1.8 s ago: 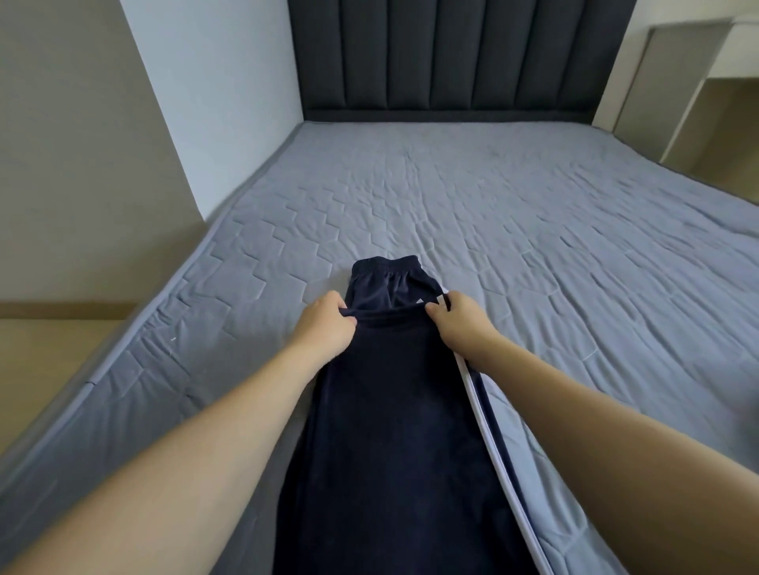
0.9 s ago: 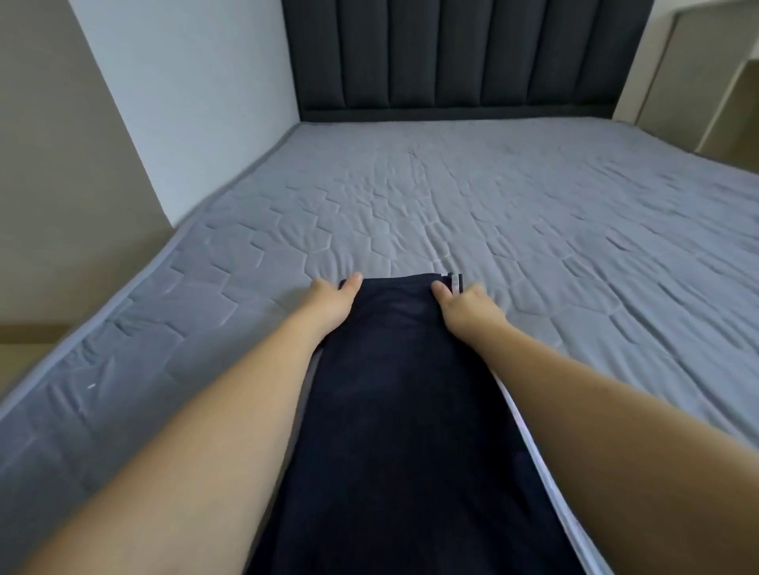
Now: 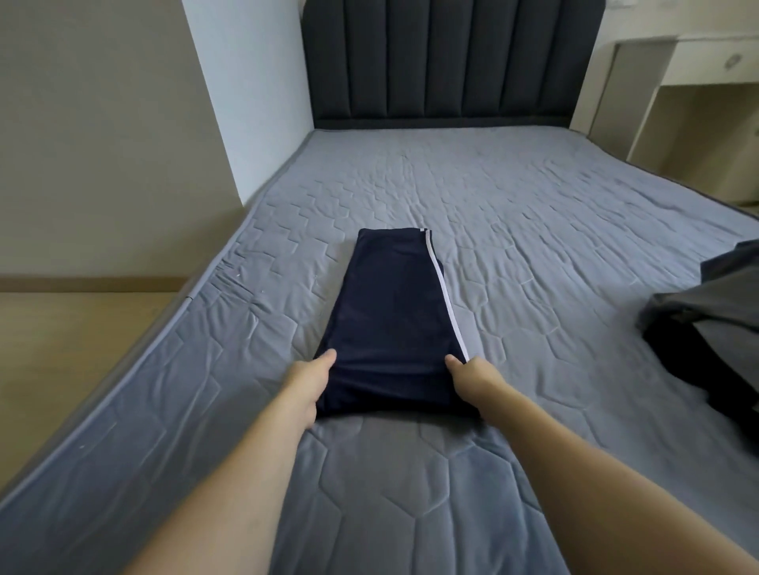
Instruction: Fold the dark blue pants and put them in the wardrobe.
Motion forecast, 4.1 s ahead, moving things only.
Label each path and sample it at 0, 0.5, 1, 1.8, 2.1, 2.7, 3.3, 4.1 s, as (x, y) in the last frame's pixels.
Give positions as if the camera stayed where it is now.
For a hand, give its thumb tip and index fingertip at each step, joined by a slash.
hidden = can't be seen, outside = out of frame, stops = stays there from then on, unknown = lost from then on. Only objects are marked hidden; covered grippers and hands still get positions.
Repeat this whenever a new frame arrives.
dark blue pants with white side stripes: (393, 320) (395, 327) (400, 333) (412, 355) (410, 315) (402, 330) (404, 327) (401, 337)
left hand: (336, 347)/(332, 361) (332, 338)/(320, 340) (298, 393)/(347, 354) (348, 333)/(354, 326) (345, 253)/(347, 263) (352, 282)/(351, 294) (368, 342)/(363, 346) (345, 318)/(337, 329)
right hand: (451, 353)/(462, 374) (459, 361)/(464, 371) (483, 397)/(447, 375) (468, 306)/(469, 308) (458, 242)/(460, 251) (440, 268)/(453, 283) (458, 338)/(476, 354) (460, 310)/(462, 323)

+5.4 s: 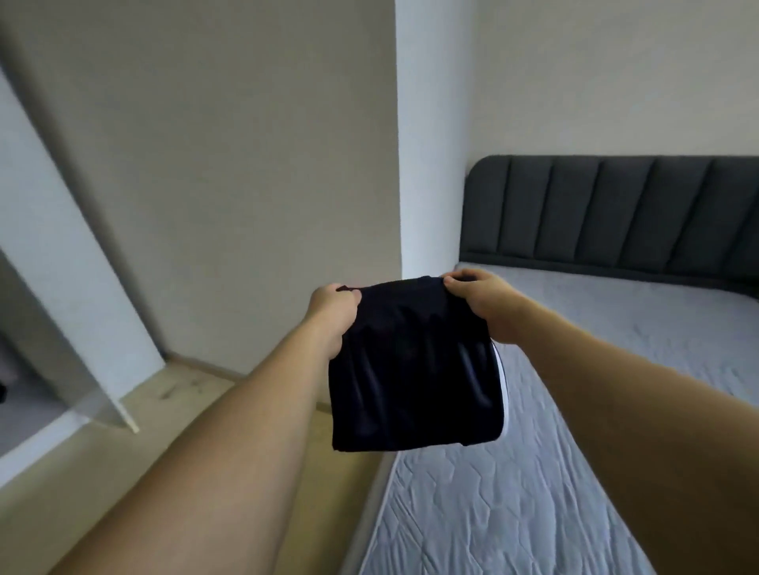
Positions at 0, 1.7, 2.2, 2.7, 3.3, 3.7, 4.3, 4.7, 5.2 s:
dark blue pants with white side stripes: (415, 365) outside outside outside outside outside outside hidden hidden
left hand: (353, 297)/(361, 299) outside unknown
right hand: (443, 279)/(437, 283) outside outside outside outside outside outside outside outside

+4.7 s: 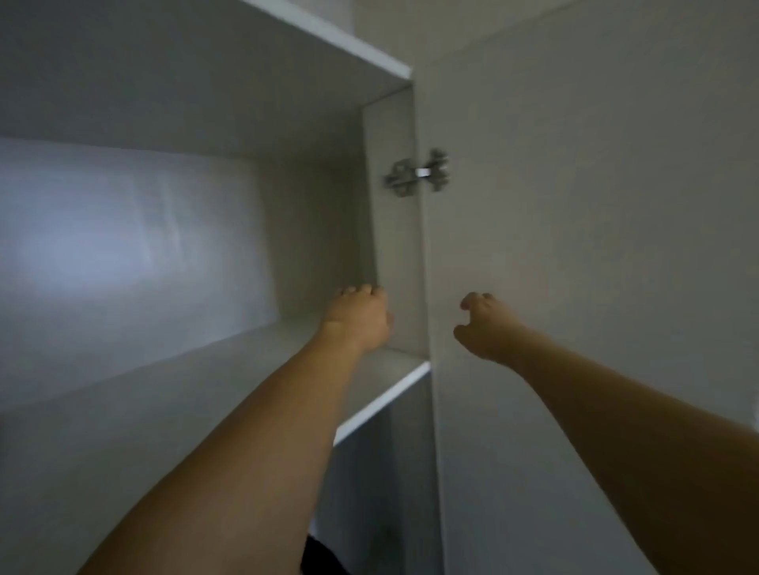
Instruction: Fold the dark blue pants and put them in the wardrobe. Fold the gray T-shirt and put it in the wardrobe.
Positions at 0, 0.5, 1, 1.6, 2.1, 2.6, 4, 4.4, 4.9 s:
left hand: (388, 311)/(373, 297) outside unknown

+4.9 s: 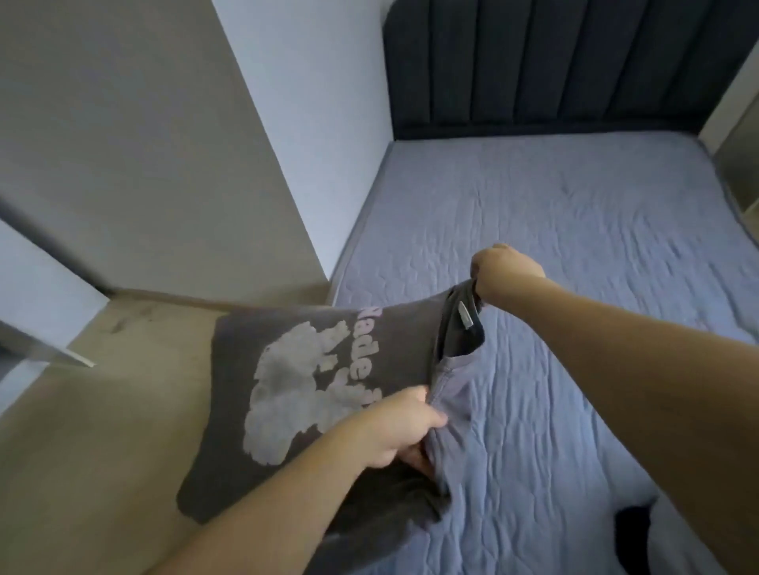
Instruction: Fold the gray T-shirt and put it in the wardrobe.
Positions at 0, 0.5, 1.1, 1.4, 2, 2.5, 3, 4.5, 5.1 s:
gray printed T-shirt: (338, 409) (492, 541) (477, 471) (437, 417) (433, 415) (411, 427) (413, 436) (432, 411) (439, 424)
left hand: (443, 417)/(449, 407) (479, 450)/(482, 445) (424, 385)/(417, 384) (375, 336)/(367, 329) (391, 355)/(375, 343) (479, 422)/(471, 398) (546, 502)/(544, 476) (344, 369)/(339, 365) (414, 397)/(409, 373)
right hand: (482, 281)/(475, 272) (564, 461)/(586, 462) (531, 423)/(541, 429) (486, 346)/(497, 346) (468, 366)/(483, 348) (547, 453)/(556, 458) (594, 451)/(599, 457) (402, 355)/(406, 340) (424, 352)/(430, 355)

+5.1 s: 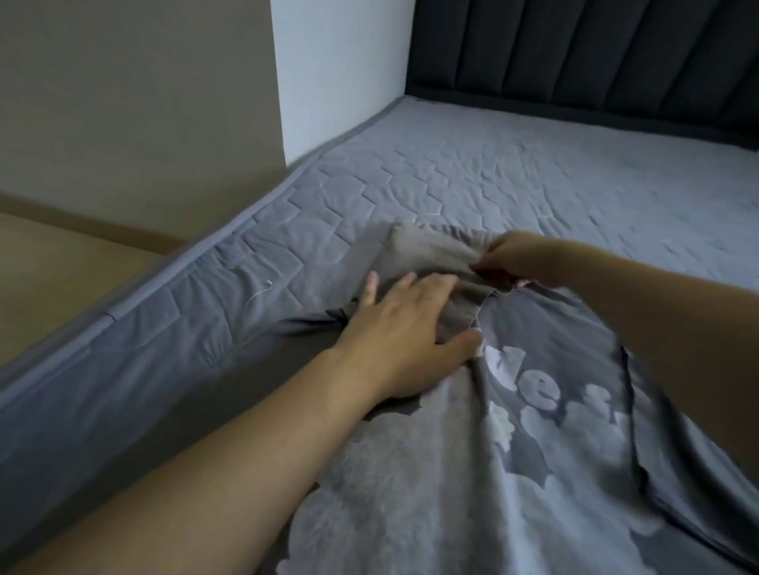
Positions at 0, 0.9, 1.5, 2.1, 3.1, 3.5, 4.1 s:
gray printed T-shirt: (474, 456) outside outside outside (583, 421) (544, 403) (516, 389)
left hand: (471, 333)/(449, 287) (134, 556)/(58, 483) outside outside (406, 193)/(393, 191) (423, 205)/(410, 208) (509, 308)/(486, 275)
right hand: (469, 272)/(483, 279) outside/(473, 475) unknown

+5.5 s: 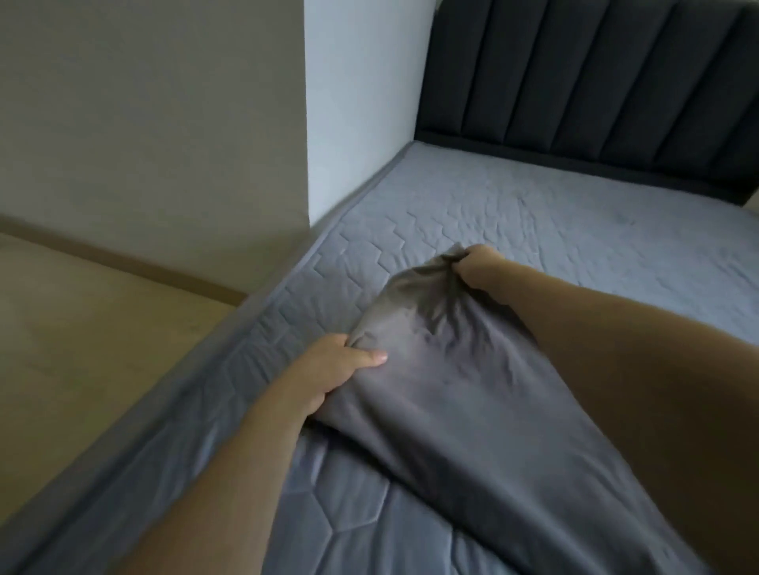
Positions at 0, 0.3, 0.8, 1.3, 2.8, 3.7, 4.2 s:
gray printed T-shirt: (486, 433) (451, 237) outside outside (457, 510) outside outside
left hand: (386, 361)/(381, 362) (394, 48)/(367, 57) unknown
right hand: (458, 264)/(461, 265) outside/(526, 35) outside outside (513, 374)/(534, 376) outside (560, 432)/(573, 443)

